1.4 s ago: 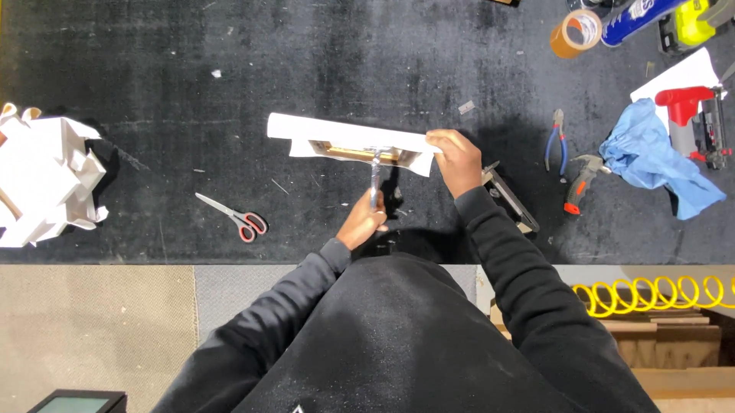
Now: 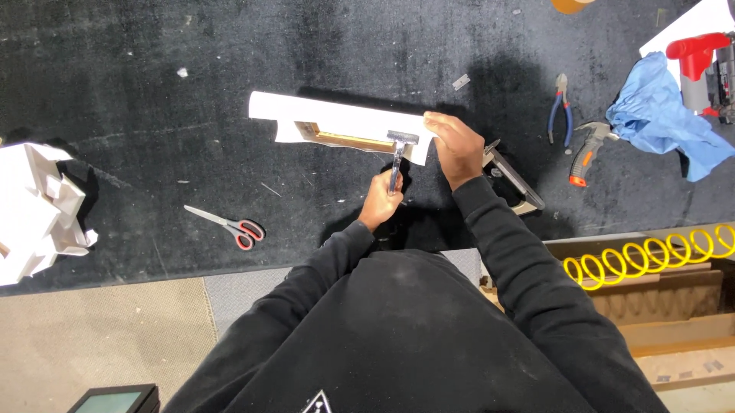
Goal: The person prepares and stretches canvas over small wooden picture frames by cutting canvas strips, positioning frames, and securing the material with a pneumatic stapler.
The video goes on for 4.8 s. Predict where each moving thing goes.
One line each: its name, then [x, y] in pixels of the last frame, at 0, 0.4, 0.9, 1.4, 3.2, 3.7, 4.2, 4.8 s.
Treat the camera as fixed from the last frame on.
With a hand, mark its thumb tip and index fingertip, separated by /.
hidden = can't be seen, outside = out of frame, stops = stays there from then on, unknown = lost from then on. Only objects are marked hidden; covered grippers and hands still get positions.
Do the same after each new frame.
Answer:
white canvas-wrapped wooden frame: [347, 124] [348, 127] [353, 130] [353, 125] [352, 128] [350, 130] [356, 141] [361, 133]
metal canvas stretching pliers: [397, 162] [397, 163] [395, 168] [395, 166] [391, 167] [390, 173] [392, 187] [314, 166]
beige pneumatic stapler: [510, 180] [510, 180] [497, 185] [471, 210] [503, 196] stops
yellow coiled air hose: [650, 257] [650, 257] [650, 257] [662, 283] [668, 267] stops
left hand: [396, 193]/[397, 189] [395, 196]/[396, 195] [392, 207]/[393, 207] [394, 204]/[396, 202] [388, 203]/[386, 204] [388, 208]/[382, 209] [389, 219]/[388, 212] [324, 211]/[328, 188]
right hand: [428, 126]/[422, 126] [430, 128]/[423, 128] [478, 201]/[502, 168] [457, 233]/[468, 204] unknown

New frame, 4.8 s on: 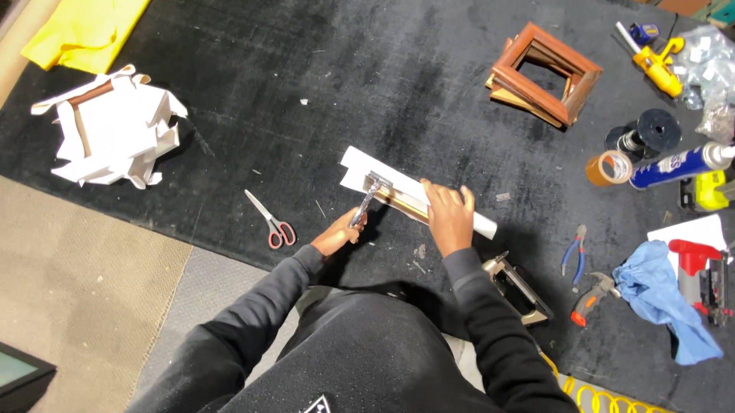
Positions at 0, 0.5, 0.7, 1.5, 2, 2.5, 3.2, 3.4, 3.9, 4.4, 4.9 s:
white canvas-wrapped wooden frame: [416, 192] [414, 191] [416, 191] [415, 197] [419, 192] [413, 193] [415, 199] [412, 197] [408, 194] [410, 208] [395, 233]
metal canvas stretching pliers: [366, 202] [370, 203] [370, 204] [370, 209] [372, 203] [368, 201] [359, 230] [359, 229] [360, 226] [361, 223] [338, 263]
beige pneumatic stapler: [516, 290] [516, 290] [516, 290] [516, 290] [504, 284] [389, 236] [385, 203] [389, 200] [382, 193] [413, 236] [520, 310]
yellow coiled air hose: [603, 402] [603, 402] [603, 402] [603, 402] [603, 402] [565, 356] [546, 265] [535, 235] [517, 170] [561, 284] outside
left hand: [356, 240]/[367, 224] [364, 232]/[366, 231] [365, 231]/[367, 230] [364, 237]/[368, 238] [367, 234]/[371, 233] [371, 232]/[375, 225] [366, 244]/[366, 241] [363, 241]/[364, 241] [364, 244]/[365, 244] [358, 251]/[359, 252] [327, 294]/[328, 289]
right hand: [430, 204]/[425, 182] [432, 196]/[425, 177] [431, 194]/[426, 176] [451, 224]/[465, 203] [490, 311]/[499, 280] [385, 265]/[383, 233] [383, 232]/[382, 215] [395, 230]/[391, 212] [397, 216]/[390, 202] [425, 269]/[418, 246] [509, 338]/[510, 302]

